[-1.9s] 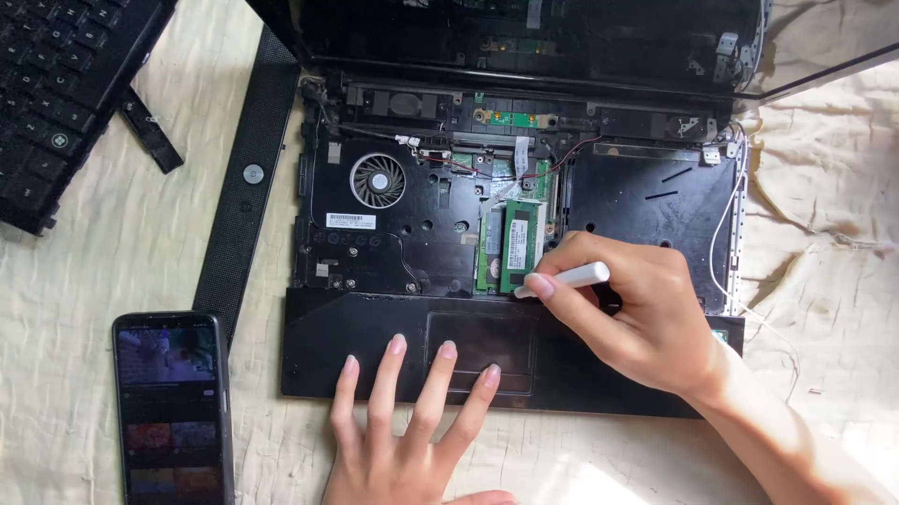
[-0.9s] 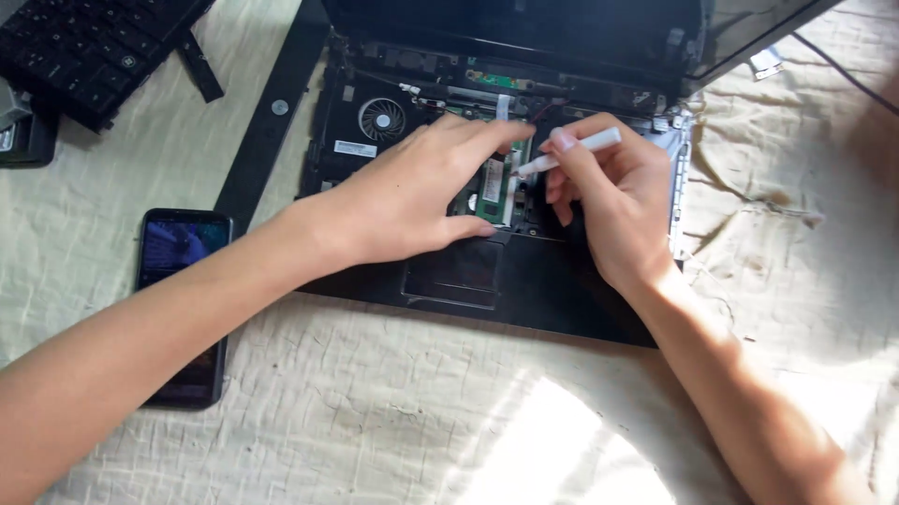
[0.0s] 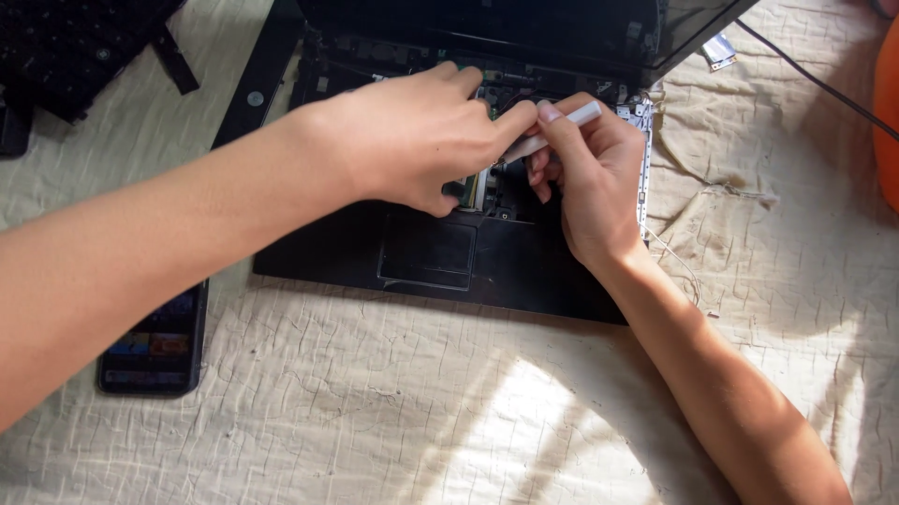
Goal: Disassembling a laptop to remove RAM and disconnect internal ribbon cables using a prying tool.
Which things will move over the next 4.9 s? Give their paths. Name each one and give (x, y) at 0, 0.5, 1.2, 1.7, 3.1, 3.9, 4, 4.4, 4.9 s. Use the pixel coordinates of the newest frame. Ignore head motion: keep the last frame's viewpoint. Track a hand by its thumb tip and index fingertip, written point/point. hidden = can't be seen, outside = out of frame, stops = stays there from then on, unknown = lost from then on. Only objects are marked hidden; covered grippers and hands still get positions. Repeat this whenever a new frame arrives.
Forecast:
white prying tool: (551, 130) (538, 139) (531, 143) (530, 146) (489, 169) (491, 169) (491, 168) (486, 175) (489, 168)
green RAM stick with white label: (461, 182) (321, 137) (315, 86) stops
white ribbon cable: (475, 108) (475, 108) (475, 111) (456, 80) (465, 108) stops
left hand: (446, 192)/(506, 125) (276, 116)/(329, 79) (463, 134)/(451, 98) (403, 44)/(414, 67) (460, 289)/(427, 199) (463, 279)/(432, 193) stops
right hand: (544, 108)/(537, 137) (524, 117)/(522, 142) (516, 120)/(517, 145) (517, 123)/(517, 149) (467, 168)/(468, 180) (466, 172)/(464, 177) (466, 173)/(466, 177) (464, 177)/(463, 182) (468, 168)/(461, 173)

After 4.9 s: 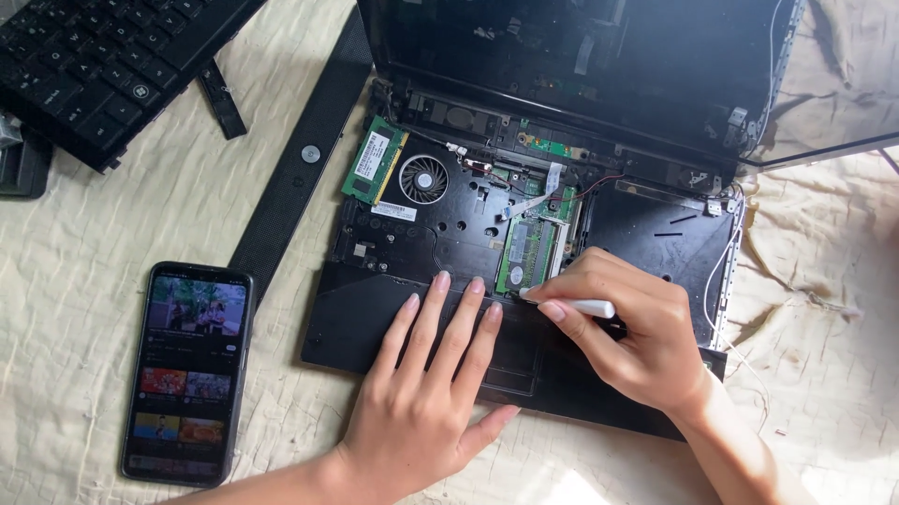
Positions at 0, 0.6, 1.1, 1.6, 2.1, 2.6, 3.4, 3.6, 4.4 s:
white prying tool: (573, 304) (560, 330) (587, 252) (589, 219) (596, 216) (592, 255) stops
green RAM stick with orange sticker: (525, 257) (525, 257) (525, 257) (525, 257) (525, 257) (525, 257) (508, 258) stops
left hand: (522, 403)/(498, 308) (526, 408)/(500, 309) (522, 410)/(497, 311) (520, 412)/(495, 310) (517, 414)/(493, 315) (521, 360)/(509, 276) (525, 341)/(515, 266) (527, 338)/(511, 252) (518, 331)/(500, 243)
right hand: (549, 303)/(536, 298) (532, 332)/(531, 322) (567, 258)/(556, 239) (570, 213)/(560, 212) (580, 205)/(566, 212) (569, 243)/(570, 266) (575, 245)/(569, 258) stops

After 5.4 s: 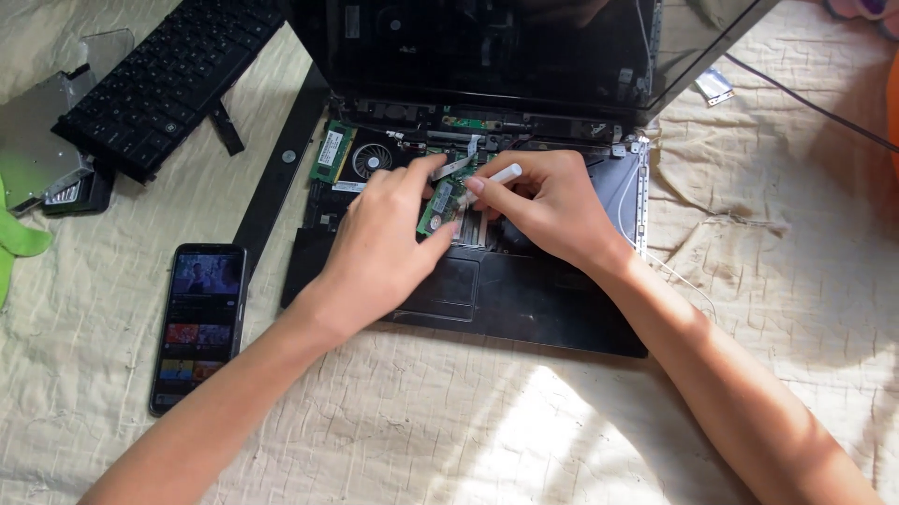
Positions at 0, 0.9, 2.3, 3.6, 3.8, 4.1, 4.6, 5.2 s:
white prying tool: (492, 182) (503, 177) (493, 181) (490, 172) (479, 162) (384, 192) (385, 203) (356, 202)
green RAM stick with orange sticker: (442, 208) (448, 211) (406, 201) (285, 164) (274, 161) stops
left hand: (454, 227)/(442, 156) (434, 213)/(430, 158) (403, 207)/(402, 162) (266, 169)/(268, 134) (260, 167)/(268, 145) (302, 184)/(296, 151) (318, 243)/(300, 233) (338, 250)/(330, 212)
right hand: (471, 180)/(470, 193) (486, 172)/(471, 180) (473, 179)/(461, 180) (471, 168)/(475, 182) (462, 165)/(471, 172) (365, 211)/(363, 208) (364, 210)/(378, 213) (369, 209)/(361, 202)

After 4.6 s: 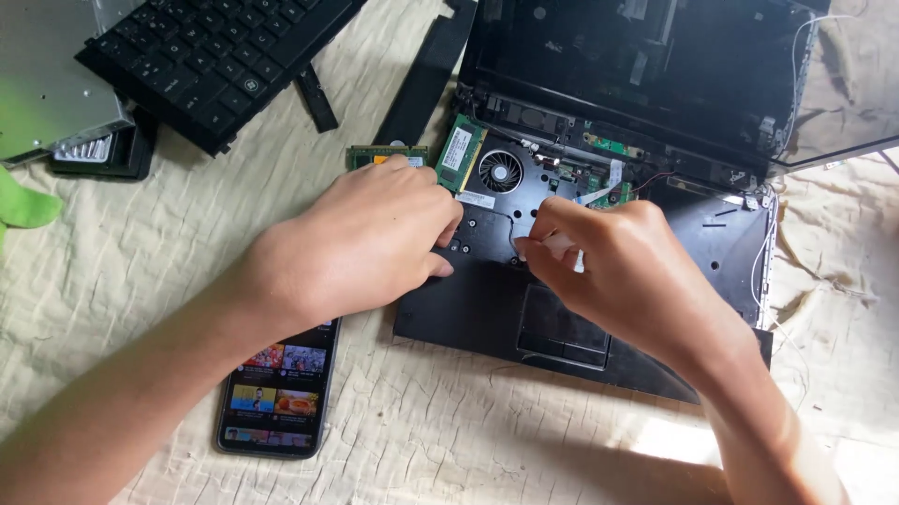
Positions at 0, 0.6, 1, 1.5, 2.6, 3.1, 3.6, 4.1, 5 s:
white prying tool: (553, 245) (520, 240) (515, 243) hidden hidden (522, 248) hidden hidden hidden
left hand: (443, 271)/(421, 255) (446, 274)/(439, 227) (449, 279)/(445, 221) (449, 281)/(448, 211) (446, 279)/(443, 215) (448, 284)/(440, 218) (454, 279)/(443, 214) (442, 257)/(420, 219) (457, 229)/(383, 226)
right hand: (525, 249)/(540, 254) (535, 250)/(528, 242) (533, 249)/(526, 239) (531, 258)/(481, 220) (529, 257)/(497, 223) (513, 259)/(537, 250) (527, 270)/(510, 243) (522, 266)/(500, 242) (517, 258)/(520, 258)

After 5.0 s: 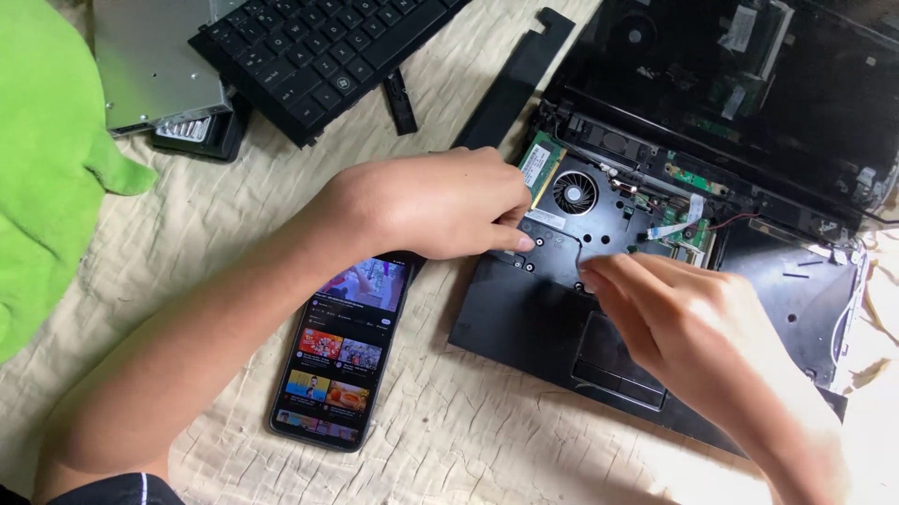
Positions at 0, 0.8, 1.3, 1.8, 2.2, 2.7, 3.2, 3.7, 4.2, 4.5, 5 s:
left hand: (533, 247)/(464, 237) (522, 253)/(482, 245) (515, 248)/(487, 255) (503, 239)/(479, 243) (501, 240)/(481, 248) (510, 253)/(480, 258) (510, 256)/(481, 248) (504, 265)/(476, 249) (485, 250)/(490, 269) (504, 266)/(497, 264) (505, 263)/(490, 273)
right hand: (594, 286)/(596, 286) (574, 274)/(555, 254) (552, 253)/(542, 249) (553, 252)/(543, 245) (551, 251)/(549, 249) (522, 253)/(542, 243) (549, 273)/(512, 260) (555, 278)/(540, 264) (549, 275)/(512, 259) (540, 261)/(547, 252) (533, 260)/(545, 261)

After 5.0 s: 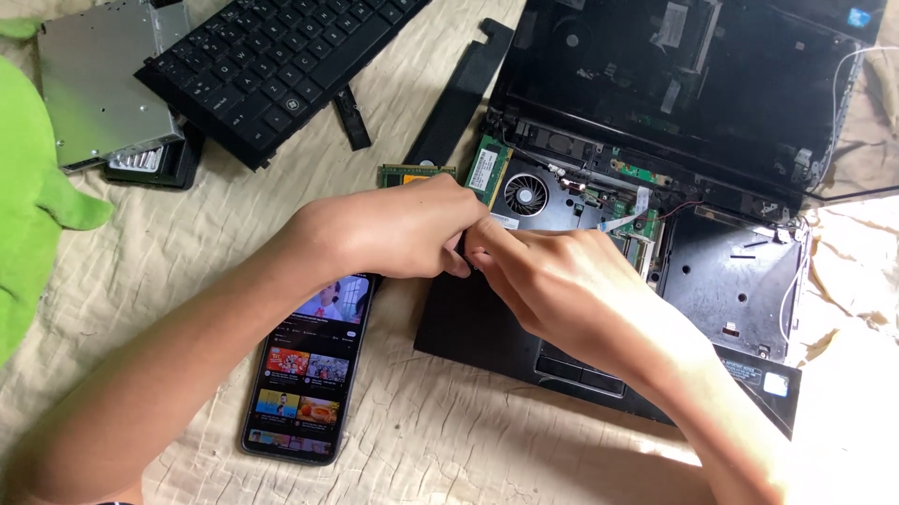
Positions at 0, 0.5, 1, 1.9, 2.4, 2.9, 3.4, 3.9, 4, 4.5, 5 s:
left hand: (464, 266)/(450, 277) (465, 271)/(462, 273) (453, 262)/(433, 264) (451, 258)/(445, 269) (452, 260)/(444, 267) (462, 267)/(444, 264) (451, 254)/(438, 263) (461, 269)/(437, 250) (457, 264)/(443, 267) (462, 270)/(452, 268) (460, 271)/(458, 270)
right hand: (486, 261)/(497, 261) (488, 279)/(493, 260) (505, 282)/(474, 269) (490, 258)/(494, 262) (491, 262)/(498, 267) (489, 265)/(499, 262) (497, 266)/(497, 260) (501, 276)/(471, 251) (493, 272)/(487, 253) (508, 257)/(489, 239) (505, 245)/(490, 229)

